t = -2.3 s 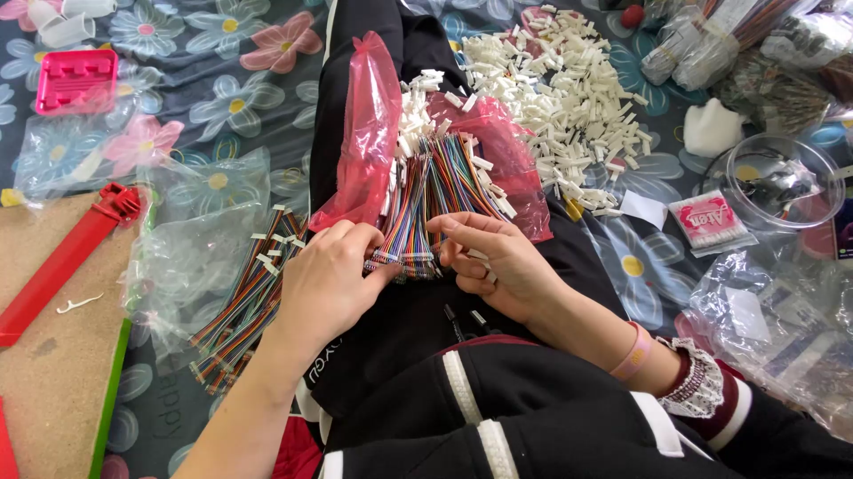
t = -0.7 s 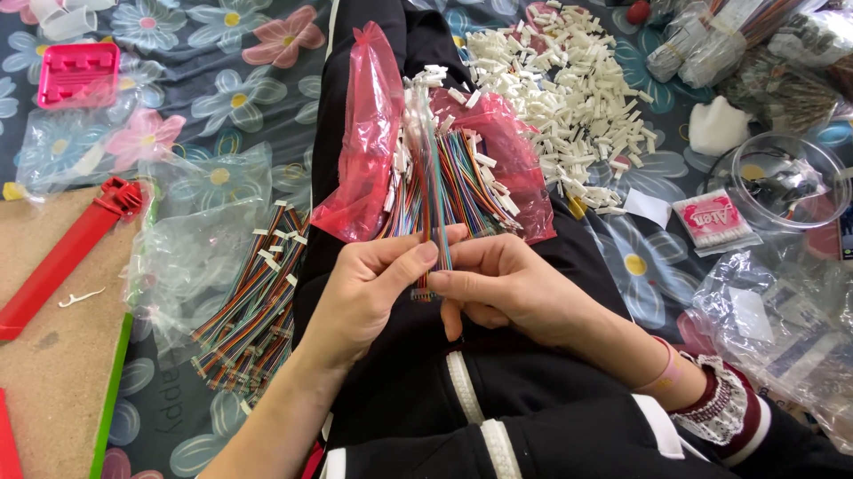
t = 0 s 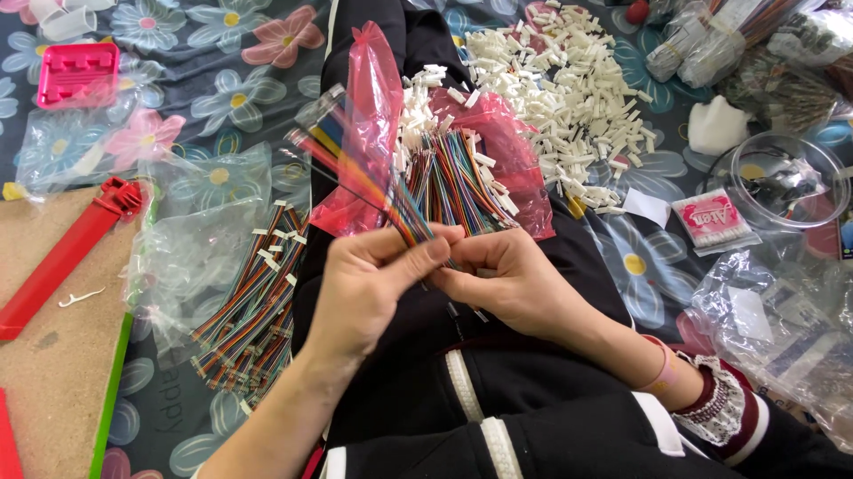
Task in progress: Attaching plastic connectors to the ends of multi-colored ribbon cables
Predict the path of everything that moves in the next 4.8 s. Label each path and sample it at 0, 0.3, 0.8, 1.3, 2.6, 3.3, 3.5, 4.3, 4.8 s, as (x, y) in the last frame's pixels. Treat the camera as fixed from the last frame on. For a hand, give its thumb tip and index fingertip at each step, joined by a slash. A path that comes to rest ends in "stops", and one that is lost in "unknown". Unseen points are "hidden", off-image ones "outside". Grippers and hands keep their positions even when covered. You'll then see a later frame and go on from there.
multi-colored ribbon cable: (384, 193) (379, 195) (372, 199) (387, 292) (383, 277) (362, 305) (364, 307) (354, 297) (351, 298)
left hand: (449, 249)/(455, 230) (427, 231)/(445, 219) (392, 196)/(412, 193) (437, 244)/(450, 242) (431, 225)/(438, 224) (422, 279)/(427, 279) (429, 286)/(435, 289) (422, 289)/(426, 294) (419, 291)/(424, 294)
right hand: (428, 271)/(470, 296) (430, 271)/(458, 295) (428, 275)/(443, 298) (447, 195)/(474, 248) (469, 171)/(427, 189) (437, 255)/(420, 241) (437, 264)/(420, 253) (453, 264)/(439, 253) (451, 265)/(436, 256)

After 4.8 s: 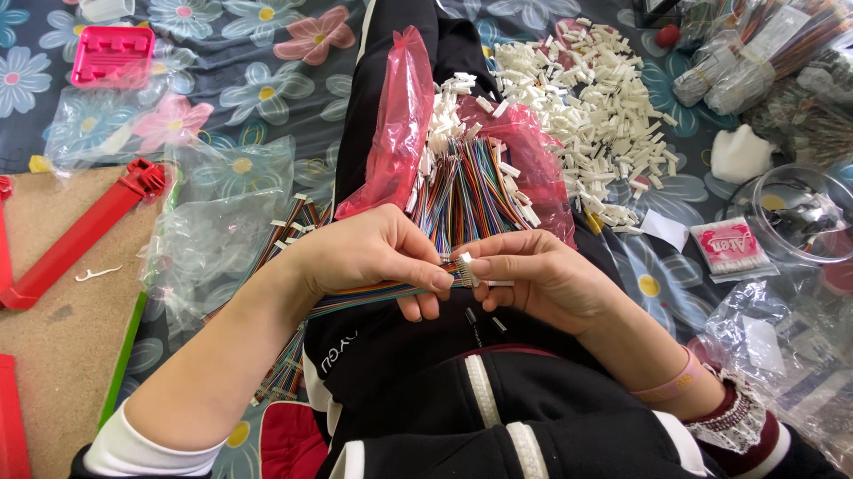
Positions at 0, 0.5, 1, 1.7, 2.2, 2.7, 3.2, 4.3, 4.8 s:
multi-colored ribbon cable: (377, 293) (373, 294) (375, 306) (373, 301) (374, 300) (389, 280) (397, 278) hidden hidden
multi-colored ribbon cable: hidden hidden hidden hidden hidden hidden hidden (443, 218) (451, 196)
left hand: (447, 291)/(450, 295) (444, 289)/(447, 290) (446, 286)/(449, 293) (436, 279)/(445, 291) (434, 279)/(444, 296) (441, 281)/(436, 303) (444, 281)/(440, 300) (424, 240)/(418, 263) (463, 250)/(483, 242)
right hand: (477, 269)/(462, 259) (469, 273)/(463, 262) (461, 272)/(458, 262) (458, 278)/(455, 268) (454, 275)/(453, 267) (456, 260)/(455, 255) (454, 259)/(452, 257) (455, 257)/(471, 286) (466, 273)/(464, 278)

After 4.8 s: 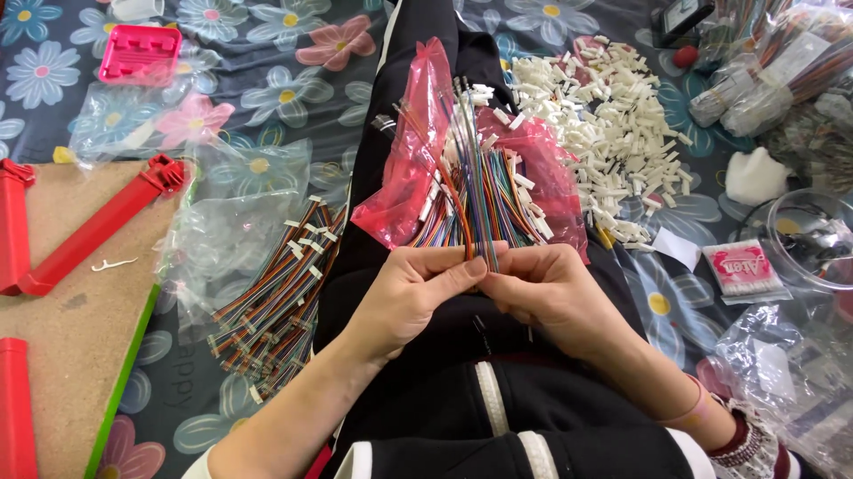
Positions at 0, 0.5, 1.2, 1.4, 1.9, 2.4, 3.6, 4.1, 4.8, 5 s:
multi-colored ribbon cable: (472, 206) (449, 219) (432, 298) (432, 302) (431, 309) (427, 296) (422, 291) (394, 310) (406, 315) (409, 313)
small white plastic connector: hidden hidden hidden hidden hidden hidden hidden (462, 259) (467, 277) (476, 278)
left hand: (482, 260)/(502, 253) (477, 233)/(486, 229) (488, 255)/(492, 269) (489, 261)/(494, 272) (503, 251)/(507, 255) (489, 251)/(491, 247) (480, 250)/(485, 247) (455, 289)/(463, 286) (473, 311)/(481, 311) (476, 312)/(479, 315)
right hand: (482, 283)/(480, 288) (472, 297)/(471, 300) (497, 213)/(508, 264) (485, 229)/(477, 237) (502, 207)/(494, 213) (504, 211)/(488, 231) (502, 219)/(487, 237) (474, 273)/(455, 247) (474, 292)/(463, 278) (482, 286)/(474, 278)

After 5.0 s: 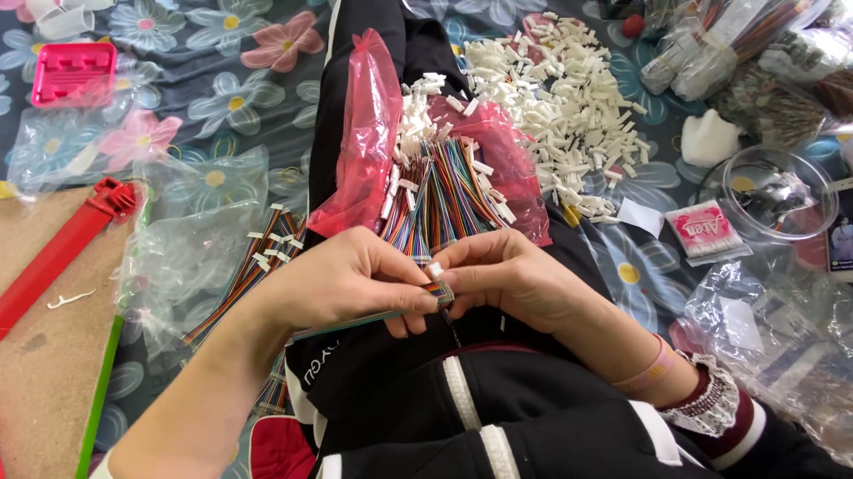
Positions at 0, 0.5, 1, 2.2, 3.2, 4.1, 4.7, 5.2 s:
multi-colored ribbon cable: (368, 317) (355, 305) (355, 305) (349, 309) (347, 310) (351, 314) (353, 310) (362, 297)
left hand: (434, 307)/(439, 310) (421, 297)/(425, 300) (422, 299)/(426, 302) (419, 302)/(424, 300) (416, 308)/(421, 308) (421, 303)/(424, 305) (405, 286)/(421, 300) (418, 282)/(425, 303)

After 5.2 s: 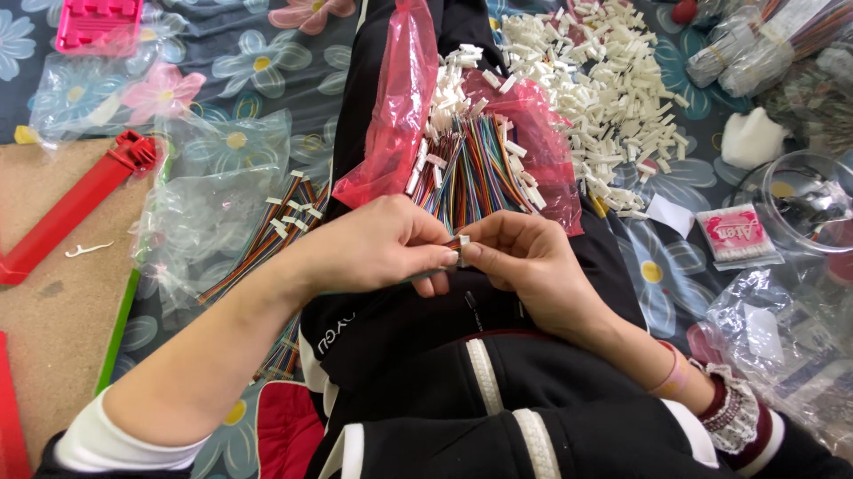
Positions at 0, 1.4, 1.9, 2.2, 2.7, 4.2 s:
translucent red plastic bag: (400, 104) (441, 111) (422, 103) (416, 100) (384, 98) (388, 87)
left hand: (449, 260)/(454, 282) (483, 234)/(453, 205) (470, 201)/(460, 199) (464, 209)/(462, 208) (385, 173)/(397, 159) (406, 140)/(424, 139)
right hand: (463, 247)/(461, 239) (501, 198)/(488, 194) (511, 192)/(496, 185) (486, 196)/(463, 219) (469, 215)/(462, 225) (463, 264)/(470, 272)

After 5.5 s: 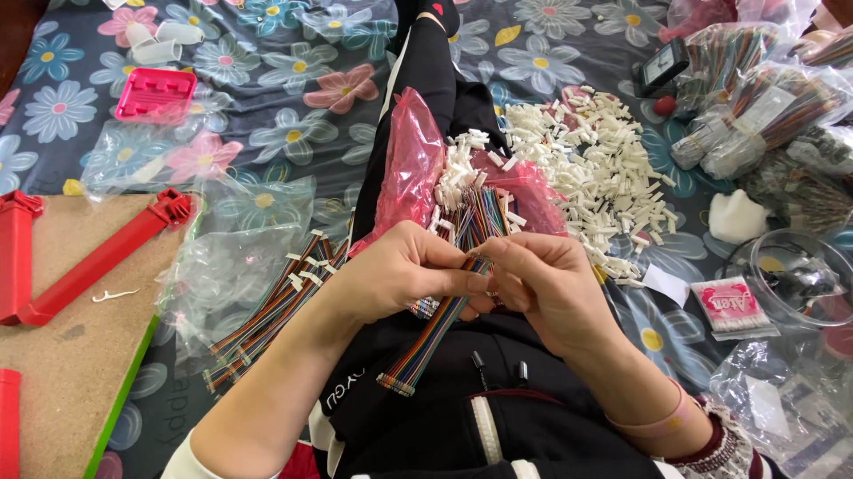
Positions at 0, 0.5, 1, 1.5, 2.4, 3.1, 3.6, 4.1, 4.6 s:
multi-colored ribbon cable: (439, 323) (437, 324) (436, 328) (434, 319) (430, 306) (434, 323) (414, 338) (403, 325) (401, 323)
small white plastic connector: hidden hidden hidden hidden (493, 269) (483, 278) (483, 304) (484, 296) (483, 295)
left hand: (485, 290)/(492, 286) (491, 296)/(495, 293) (488, 297)/(490, 300) (490, 268)/(491, 271) (473, 273)/(481, 278) (484, 306)/(497, 310) (487, 338)/(495, 343) (468, 320)/(474, 324) (466, 319)/(468, 321)
right hand: (485, 243)/(467, 248) (484, 239)/(469, 246) (467, 253)/(462, 257) (505, 221)/(471, 235) (487, 289)/(479, 222) (493, 285)/(488, 280) (490, 309)/(482, 305) (496, 302)/(487, 299) (491, 298)/(482, 297)

